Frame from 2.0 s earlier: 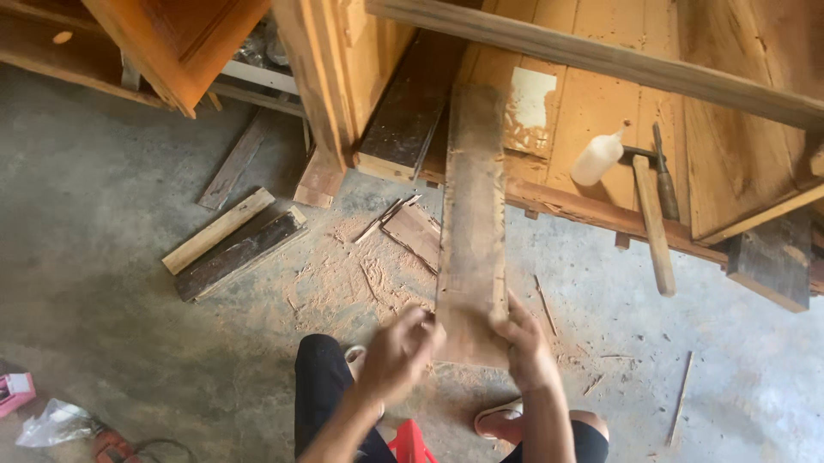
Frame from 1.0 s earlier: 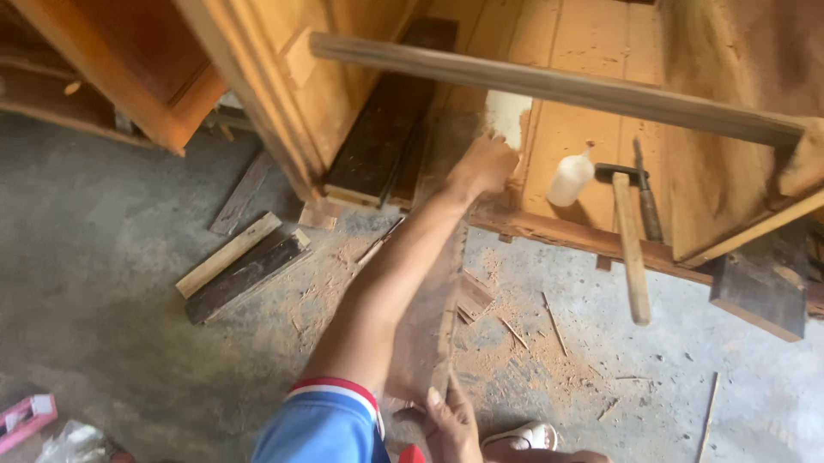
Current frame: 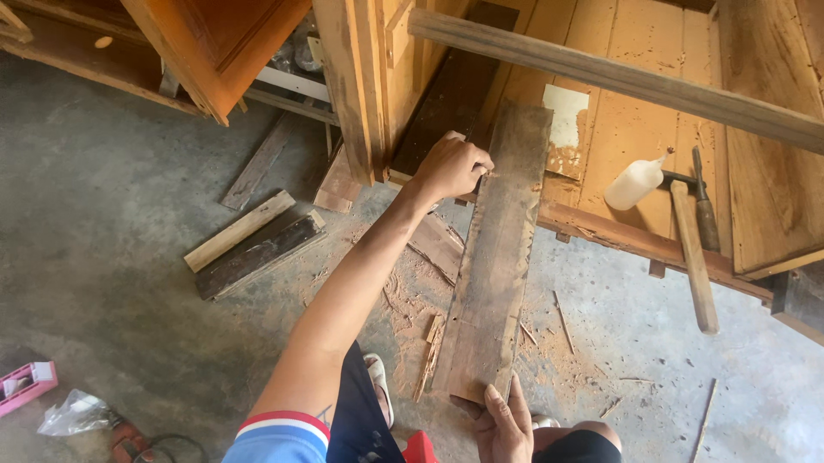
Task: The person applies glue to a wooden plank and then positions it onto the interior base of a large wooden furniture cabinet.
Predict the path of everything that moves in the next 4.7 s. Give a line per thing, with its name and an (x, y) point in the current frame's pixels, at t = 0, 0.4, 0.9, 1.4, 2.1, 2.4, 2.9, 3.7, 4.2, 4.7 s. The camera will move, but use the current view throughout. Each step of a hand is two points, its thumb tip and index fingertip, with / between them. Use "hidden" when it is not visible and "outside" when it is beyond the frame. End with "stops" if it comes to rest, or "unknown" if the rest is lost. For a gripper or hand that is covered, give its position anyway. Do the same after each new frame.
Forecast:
left hand: (485, 165)/(494, 168) (452, 187)/(493, 169) (458, 186)/(494, 162) (456, 182)/(495, 159) (456, 186)/(494, 167) (452, 186)/(497, 166) (451, 185)/(505, 156) (447, 244)/(442, 219) (442, 365)/(453, 350) (450, 375)/(463, 354)
right hand: (491, 389)/(491, 362) (491, 389)/(489, 363) (492, 389)/(491, 362) (491, 391)/(492, 362) (490, 389)/(490, 360) (498, 383)/(496, 352) (495, 384)/(494, 352) (497, 382)/(481, 365) (628, 296)/(620, 293) (605, 195)/(661, 160)

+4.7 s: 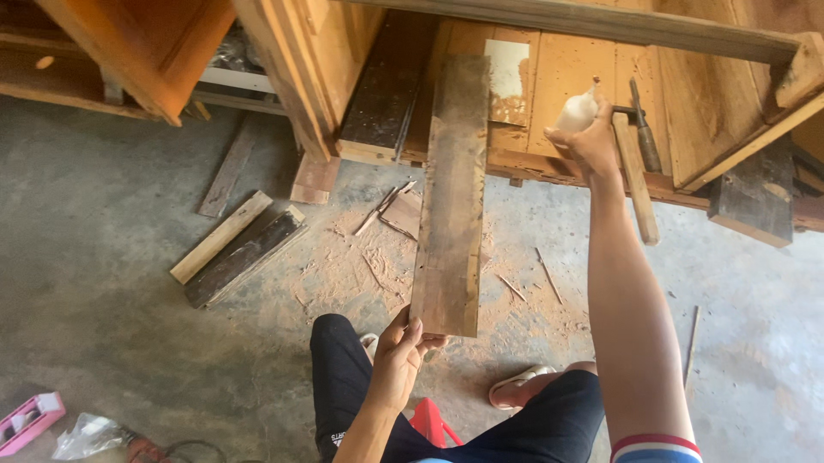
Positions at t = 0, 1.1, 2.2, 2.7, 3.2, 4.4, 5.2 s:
white plastic glue bottle: (575, 116) (555, 89) (494, 116) (489, 118) (488, 118) (576, 109) (581, 106)
left hand: (418, 319)/(430, 301) (430, 323)/(439, 313) (432, 323)/(447, 310) (432, 323)/(448, 314) (433, 323)/(447, 310) (435, 322)/(439, 303) (427, 309)/(425, 304)
right hand: (545, 133)/(592, 91) (557, 97)/(567, 77) (500, 104)/(498, 107) (490, 105)/(490, 110) (487, 108)/(488, 110) (549, 120)/(586, 109) (554, 117)/(617, 87)

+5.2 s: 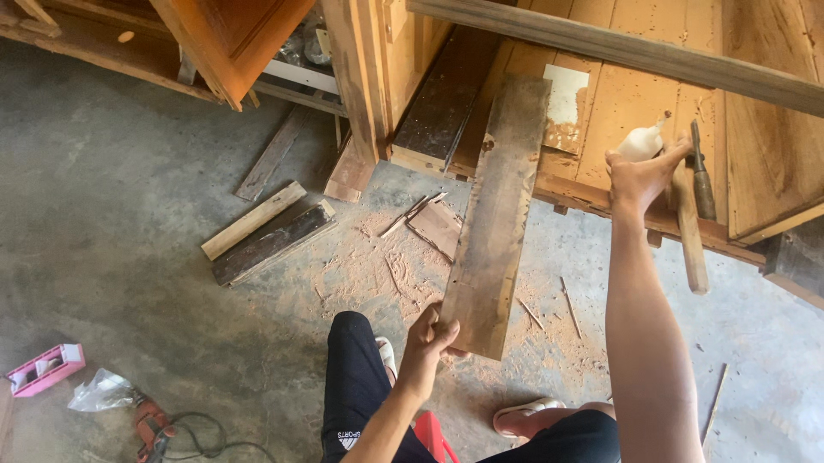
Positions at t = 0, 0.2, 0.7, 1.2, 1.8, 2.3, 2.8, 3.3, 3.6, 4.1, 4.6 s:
left hand: (458, 325)/(455, 320) (455, 321)/(460, 312) (428, 311)/(436, 298) (434, 310)/(441, 297) (442, 314)/(448, 313) (444, 316)/(452, 311) (445, 316)/(450, 312) (448, 315)/(452, 314) (452, 317)/(453, 320) (452, 327)/(450, 311) (459, 326)/(458, 303)
right hand: (609, 153)/(681, 131) (626, 161)/(692, 129) (642, 160)/(700, 133) (623, 238)/(627, 219) (618, 213)/(612, 213) (620, 220)/(614, 214) (625, 219)/(615, 214) (651, 235)/(640, 229) (645, 232)/(632, 229) (611, 252)/(630, 229) (663, 235)/(670, 218)

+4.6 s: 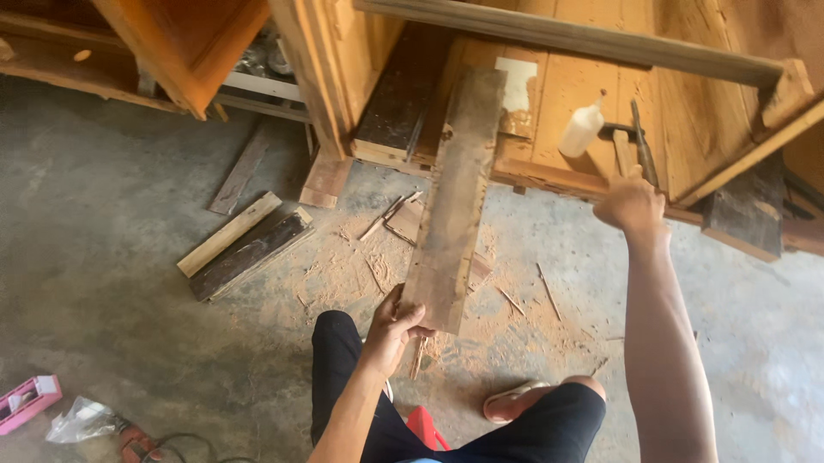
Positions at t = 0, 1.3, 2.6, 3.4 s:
long weathered wooden plank: (458, 199) (458, 191) (453, 226) (452, 247)
left hand: (424, 306)/(423, 286) (421, 292)/(406, 273) (438, 241)/(451, 232) (418, 244)/(429, 231)
right hand: (609, 207)/(615, 191) (455, 241)/(460, 231) (464, 258)/(451, 252) (475, 403)/(448, 351)

